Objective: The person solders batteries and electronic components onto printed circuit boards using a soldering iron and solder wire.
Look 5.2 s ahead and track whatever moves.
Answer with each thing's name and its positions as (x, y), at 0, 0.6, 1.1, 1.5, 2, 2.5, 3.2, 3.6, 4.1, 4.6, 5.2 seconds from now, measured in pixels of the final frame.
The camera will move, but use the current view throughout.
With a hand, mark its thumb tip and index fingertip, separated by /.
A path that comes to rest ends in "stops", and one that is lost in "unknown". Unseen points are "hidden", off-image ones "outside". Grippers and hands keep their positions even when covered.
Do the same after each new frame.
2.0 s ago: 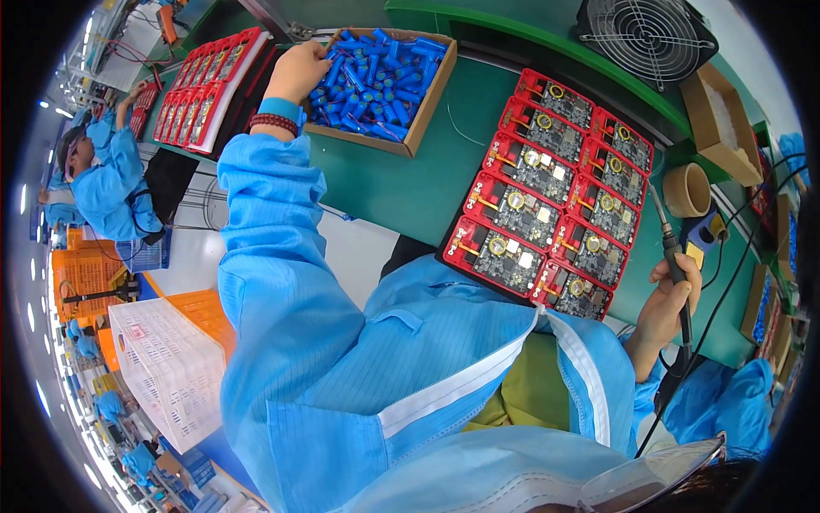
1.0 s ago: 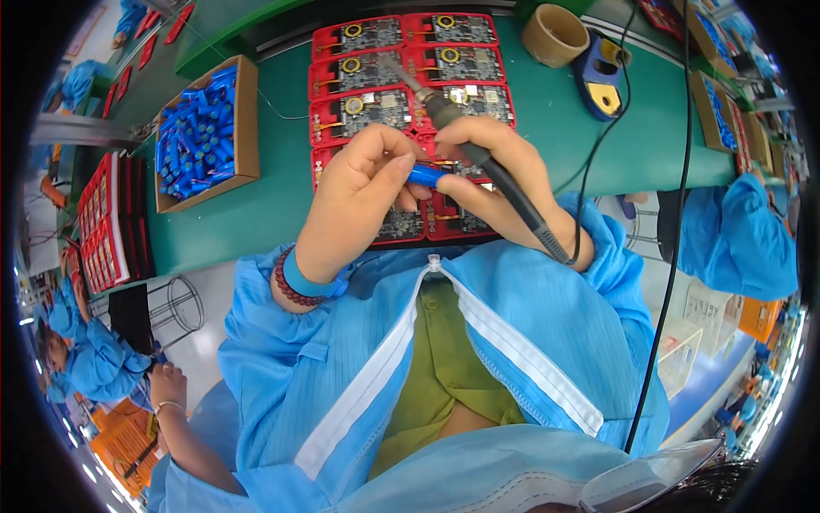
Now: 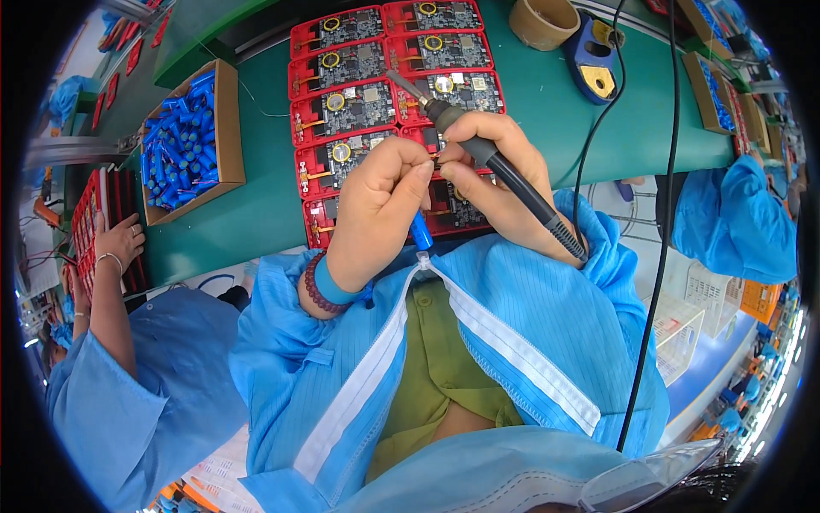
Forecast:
black soldering iron: (483, 151) (478, 175) (522, 141) outside (551, 88) (424, 206) (416, 203) (426, 197) (416, 194) (426, 187) (546, 92)
blue cylindrical battery: (420, 231) (378, 234) (346, 236) (322, 238) hidden hidden hidden hidden hidden hidden hidden
left hand: (429, 170)/(430, 174) (436, 185)/(432, 181) (333, 164)/(336, 162) (300, 172)/(305, 175) (300, 204)/(298, 209) (326, 208)/(321, 211) (327, 203)/(322, 204) (328, 205)/(325, 207) (326, 205)/(323, 206) (324, 207)/(320, 206) (339, 202)/(332, 203)
right hand: (449, 168)/(451, 133) (452, 180)/(451, 158) (503, 147)/(494, 128) unknown

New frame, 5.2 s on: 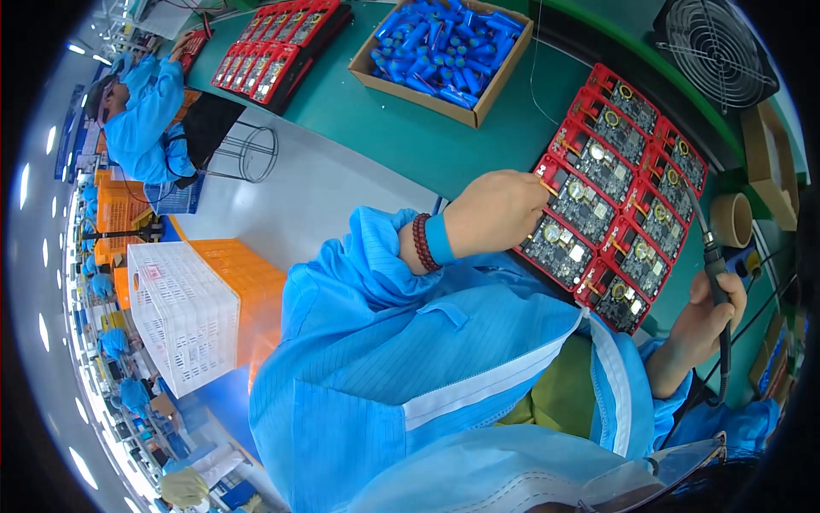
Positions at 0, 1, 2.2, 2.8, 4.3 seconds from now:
black soldering iron: (717, 280) (724, 278) (654, 256) hidden (638, 229)
left hand: (538, 214)/(532, 210) (430, 22)/(441, 8) (623, 235)/(627, 232) (569, 139)/(567, 143) (554, 164)/(549, 161)
right hand: (729, 317)/(720, 273) (735, 306)/(726, 265) (634, 249)/(654, 232) unknown

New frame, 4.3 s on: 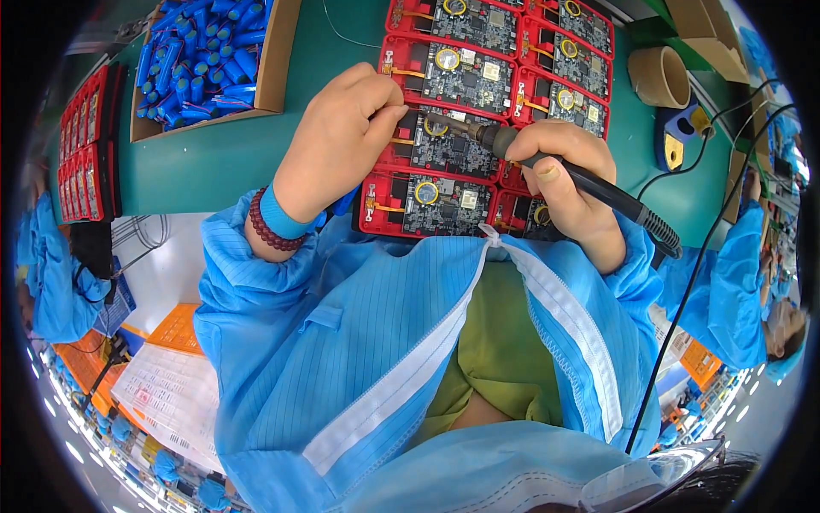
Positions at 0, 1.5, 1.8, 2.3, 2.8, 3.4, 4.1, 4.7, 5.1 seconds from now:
black soldering iron: (545, 160) (600, 166) (644, 175) (650, 167) (626, 166) (569, 165) hidden (542, 82) (579, 85)
blue cylindrical battery: hidden hidden hidden hidden (382, 108) (503, 208) (400, 155) (448, 149) hidden
left hand: (397, 106)/(389, 105) (397, 109)/(396, 102) (405, 112)/(401, 105) (185, 82)/(173, 70) (332, 88)/(338, 78) (501, 152)/(503, 149) (430, 67)/(431, 73) (477, 83)/(472, 89) (425, 54)/(414, 53)
right hand: (528, 166)/(515, 155) (622, 197)/(583, 153) (674, 215)/(627, 151) (683, 199)/(639, 137) (604, 188)/(605, 139) (542, 165)/(559, 149) unknown

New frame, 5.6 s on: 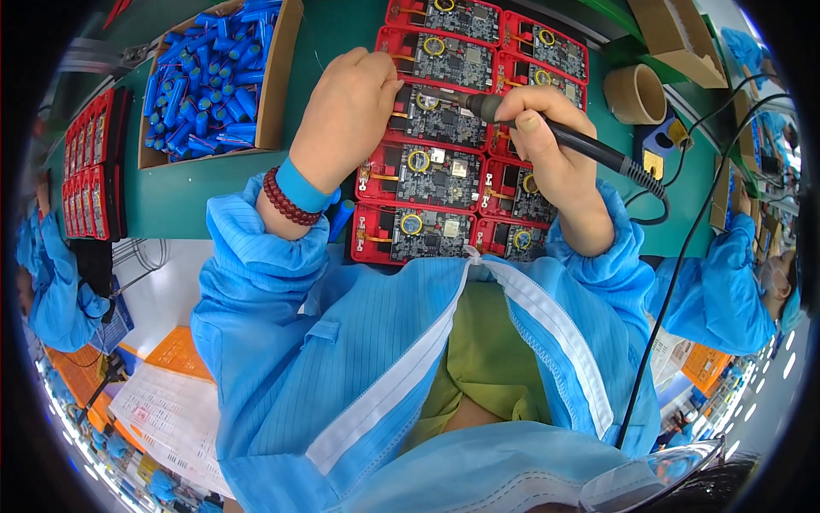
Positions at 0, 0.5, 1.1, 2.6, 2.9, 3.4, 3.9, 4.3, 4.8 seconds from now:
black soldering iron: (532, 121) (524, 117) (530, 114) (627, 167) (629, 172) (572, 161) (547, 169) (547, 172) (754, 106)
blue cylindrical battery: hidden hidden hidden hidden hidden (409, 143) (477, 175) hidden hidden
left hand: (396, 78)/(385, 79) (395, 75)/(385, 76) (393, 82)/(389, 80) (309, 53)/(304, 49) (181, 83)/(175, 78) (376, 128)/(390, 118) (479, 158)/(477, 154) (503, 162)/(506, 155) (392, 57)/(387, 62)
right hand: (515, 119)/(502, 115) (506, 114)/(494, 110) (516, 109)/(501, 104) (661, 190)/(619, 146) (655, 191)/(614, 150) (532, 186)/(545, 138) (500, 178)/(525, 139) (522, 169)/(535, 156) (742, 75)/(757, 74)

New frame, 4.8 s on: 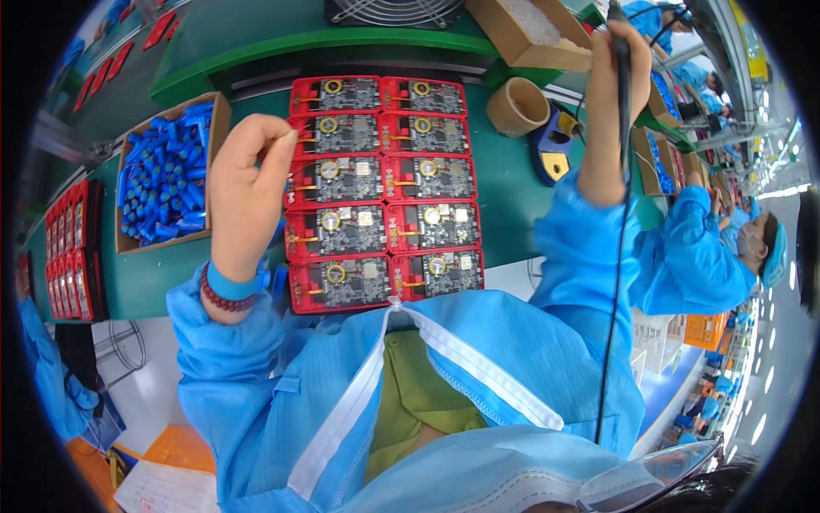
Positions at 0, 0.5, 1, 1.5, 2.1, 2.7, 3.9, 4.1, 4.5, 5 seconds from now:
black soldering iron: (621, 58) (528, 101) (403, 106) (395, 111) (400, 109) (404, 108) (534, 173) (539, 182) (420, 180) (446, 180)
blue cylindrical battery: hidden hidden hidden hidden hidden (294, 187) (279, 132) stops
blue cylindrical battery: hidden hidden hidden hidden hidden hidden hidden (164, 153) (365, 201) (389, 239)
left hand: (289, 138)/(288, 143) (301, 122)/(293, 124) (310, 115)/(305, 116) (312, 115)/(304, 116) (312, 114)/(307, 114) (313, 115)/(308, 114) (159, 161)/(155, 155) (148, 156)/(149, 151) (346, 174)/(346, 176) (392, 192)/(398, 194)
right hand: (600, 37)/(614, 26) (532, 95)/(514, 85) (388, 95)/(378, 106) (381, 102)/(372, 113) (383, 99)/(375, 108) (389, 100)/(378, 107) (561, 181)/(521, 156) (565, 194)/(529, 166) (388, 198)/(388, 161) (417, 192)/(418, 164)

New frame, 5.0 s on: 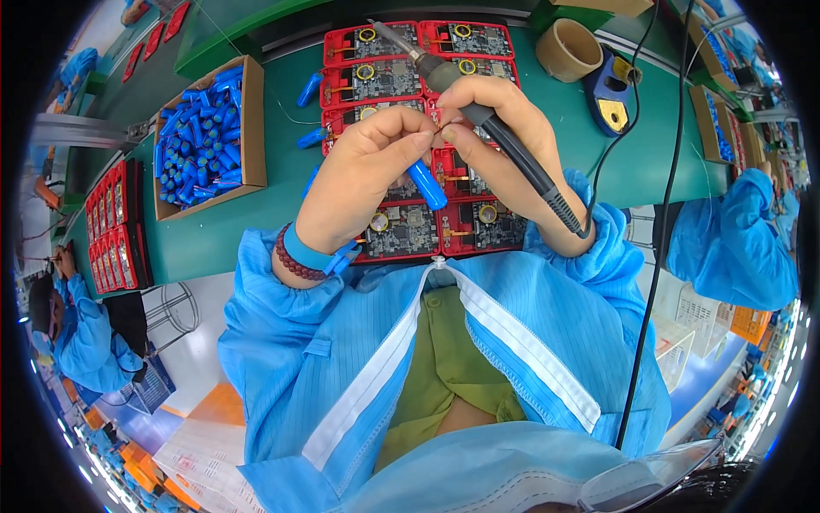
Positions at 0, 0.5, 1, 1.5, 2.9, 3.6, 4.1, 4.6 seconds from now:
black soldering iron: (484, 118) (514, 103) (488, 145) outside (432, 16) stops
blue cylindrical battery: (427, 185) (398, 207) hidden hidden hidden hidden hidden hidden
left hand: (427, 134)/(434, 137) (438, 149)/(437, 151) (433, 148)/(445, 143) (308, 45)/(306, 48) (349, 34)/(343, 36) stops
right hand: (455, 134)/(451, 102) (469, 122)/(471, 90) (470, 150)/(462, 129) outside (406, 8)/(403, 23) stops

